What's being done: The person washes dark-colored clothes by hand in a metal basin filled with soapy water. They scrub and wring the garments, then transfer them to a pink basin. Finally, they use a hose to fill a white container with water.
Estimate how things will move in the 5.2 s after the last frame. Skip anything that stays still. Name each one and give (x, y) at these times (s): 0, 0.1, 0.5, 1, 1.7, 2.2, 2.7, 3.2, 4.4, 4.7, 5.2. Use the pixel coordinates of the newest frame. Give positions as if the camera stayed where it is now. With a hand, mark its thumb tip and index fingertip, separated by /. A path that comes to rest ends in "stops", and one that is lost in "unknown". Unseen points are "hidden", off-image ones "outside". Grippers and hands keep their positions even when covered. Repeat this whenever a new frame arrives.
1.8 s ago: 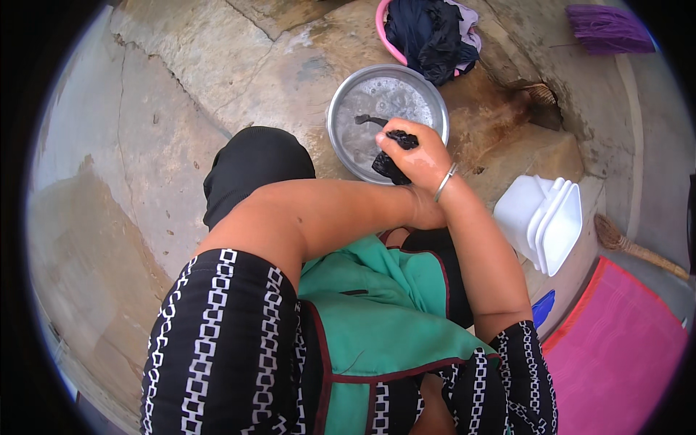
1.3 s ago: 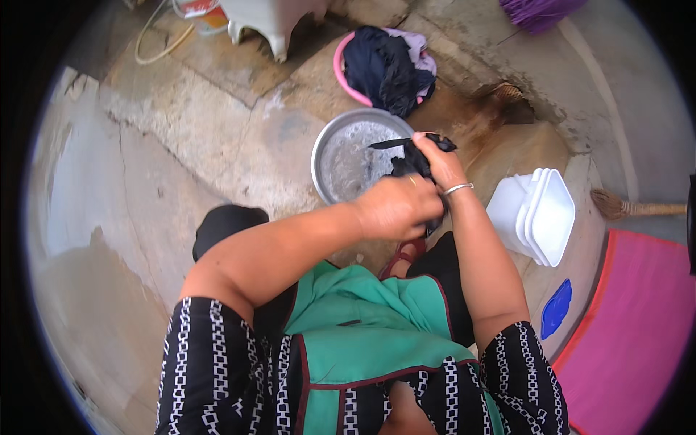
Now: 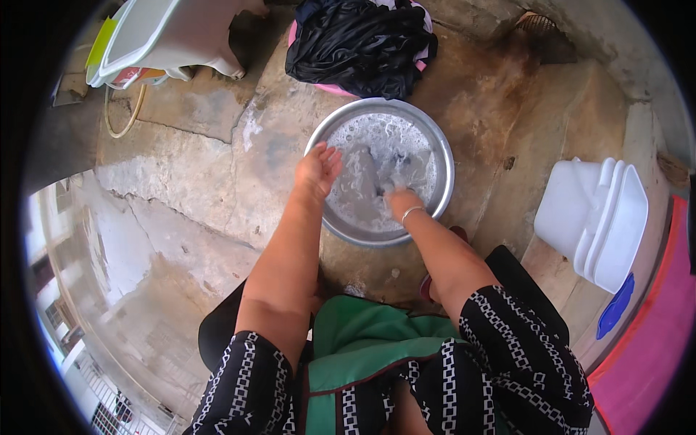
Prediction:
dark boxer shorts with gold waistband: (387, 179) (390, 189) (403, 226) (366, 213) (399, 205) (440, 228) (378, 225) (372, 232) (385, 210) (333, 203) (329, 210)
left hand: (320, 144)/(326, 143) (324, 163)/(329, 163) (348, 174)/(354, 175) (352, 163)/(377, 167) (363, 196)/(365, 166) (376, 212)/(371, 178) (274, 164)/(298, 154) (263, 183)/(291, 172) (326, 188)/(378, 174) (271, 190)/(334, 159) (247, 185)/(305, 139)
right hand: (388, 204)/(391, 189) (391, 200)/(395, 191) (400, 201)/(397, 201) (343, 214)/(369, 175) (438, 184)/(411, 184) (493, 148)/(461, 152) (473, 213)/(464, 172) (469, 169)/(466, 173) (426, 198)/(396, 147) (441, 183)/(425, 163) (371, 274)/(368, 269)

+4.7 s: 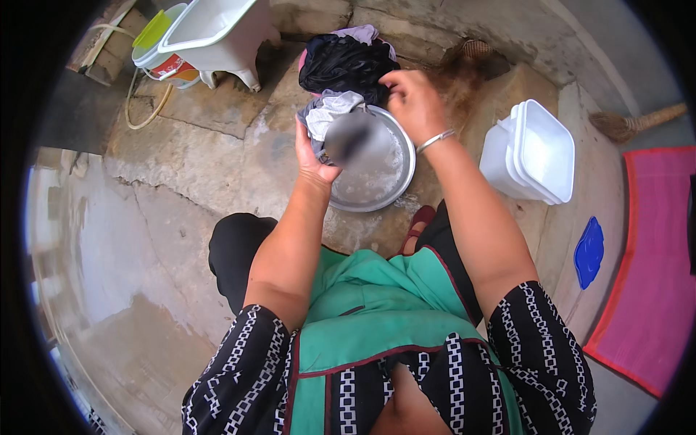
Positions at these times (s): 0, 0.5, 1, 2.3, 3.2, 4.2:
dark boxer shorts with gold waistband: (335, 124) (332, 126) (345, 125) (357, 112) (261, 127) (260, 95)
left hand: (301, 112)/(338, 99) (285, 113)/(321, 96) (296, 112)/(334, 96) (323, 73)/(370, 78) (242, 113)/(258, 100) (256, 99)/(273, 94)
right hand: (392, 101)/(382, 89) (356, 164)/(354, 163) (475, 93)/(472, 87) (470, 77)/(466, 78) (262, 105)/(252, 97) (250, 103)/(259, 103)

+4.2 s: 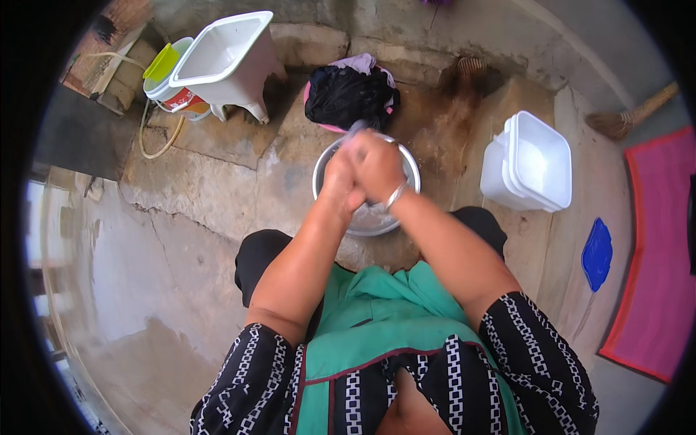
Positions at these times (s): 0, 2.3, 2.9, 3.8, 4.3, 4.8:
dark boxer shorts with gold waistband: (357, 136) (358, 159) (332, 173) (353, 173) (373, 171) (348, 156)
left hand: (351, 140)/(369, 137) (329, 122)/(346, 124) (345, 152)/(342, 143) (353, 140)/(373, 139) (357, 143)/(373, 142) (349, 142)/(367, 142)
right hand: (349, 143)/(355, 144) (359, 127)/(359, 135) (322, 177)/(328, 165) (355, 130)/(365, 132) (355, 135)/(368, 137) (341, 151)/(350, 153)

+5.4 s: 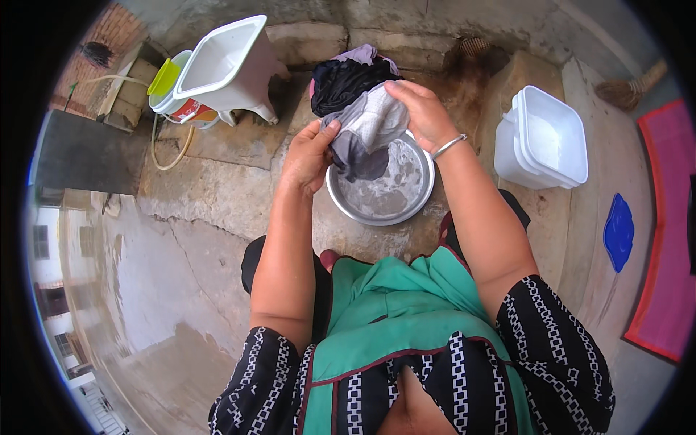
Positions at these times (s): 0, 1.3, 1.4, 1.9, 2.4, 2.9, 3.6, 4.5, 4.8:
dark boxer shorts with gold waistband: (364, 130) (352, 137) (350, 142) (380, 186) (382, 194) (363, 159) (356, 142) (359, 146) (364, 163)
left hand: (337, 124)/(342, 119) (305, 109)/(321, 105) (311, 110)/(330, 109) (354, 132)/(372, 130) (349, 137)/(365, 137) (329, 116)/(344, 124) (323, 131)/(337, 137) (348, 130)/(357, 130) (345, 136)/(351, 141)
right hand: (386, 88)/(379, 94) (370, 99)/(362, 103) (354, 115)/(356, 117) (357, 122)/(365, 127) (358, 119)/(366, 125) (363, 104)/(379, 114) (353, 112)/(350, 112) (345, 133)/(347, 135) (360, 121)/(364, 124)

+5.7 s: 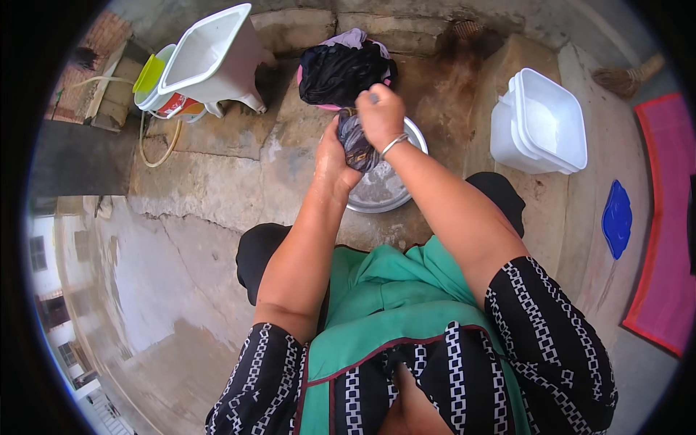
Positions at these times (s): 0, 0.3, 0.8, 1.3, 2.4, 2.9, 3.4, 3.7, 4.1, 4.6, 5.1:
dark boxer shorts with gold waistband: (357, 141) (359, 132) (325, 153) (328, 137) (346, 121) (357, 154) (352, 148) (354, 126) (360, 130) (394, 131) (390, 122)
left hand: (339, 116)/(357, 114) (339, 114)/(363, 115) (340, 122)/(350, 121) (339, 124)/(348, 124) (342, 104)/(342, 99) (340, 77)/(346, 99) (326, 81)/(337, 100) (324, 91)/(328, 93) (325, 99)/(336, 98) (370, 131)/(363, 119) (390, 144)/(378, 131)
right hand: (355, 100)/(360, 107) (350, 97)/(357, 104) (348, 108)/(356, 110) (342, 125)/(347, 125) (362, 111)/(347, 114) (347, 108)/(335, 122) (349, 104)/(334, 124) (358, 85)/(349, 93) (382, 78)/(381, 85) (386, 80)/(387, 88) (394, 81)/(377, 77)

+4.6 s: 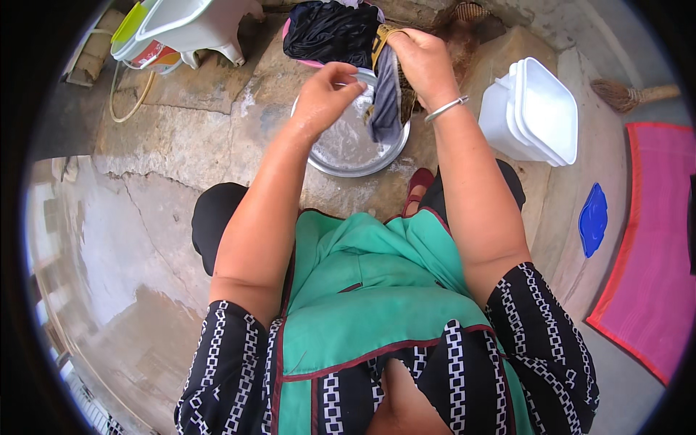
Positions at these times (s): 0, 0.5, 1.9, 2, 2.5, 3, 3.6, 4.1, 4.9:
dark boxer shorts with gold waistband: (388, 89) (385, 78) (335, 56) (344, 68) (341, 71) (337, 91) (348, 117) (344, 127) (332, 120)
left hand: (359, 86)/(353, 74) (380, 103)/(368, 87) (259, 71)/(253, 57) (259, 82)/(246, 73) (221, 83)/(228, 74) (227, 76)/(229, 68) (331, 143)/(321, 134) (330, 118)/(332, 127) (331, 113)/(341, 115)
right hand: (390, 34)/(388, 44) (401, 35)/(381, 29) (451, 24)/(440, 13) (470, 27)/(460, 16) (480, 41)/(467, 29) (452, 38)/(441, 31) (381, 118)/(386, 109) (355, 135)/(355, 133) (330, 119)/(334, 118)

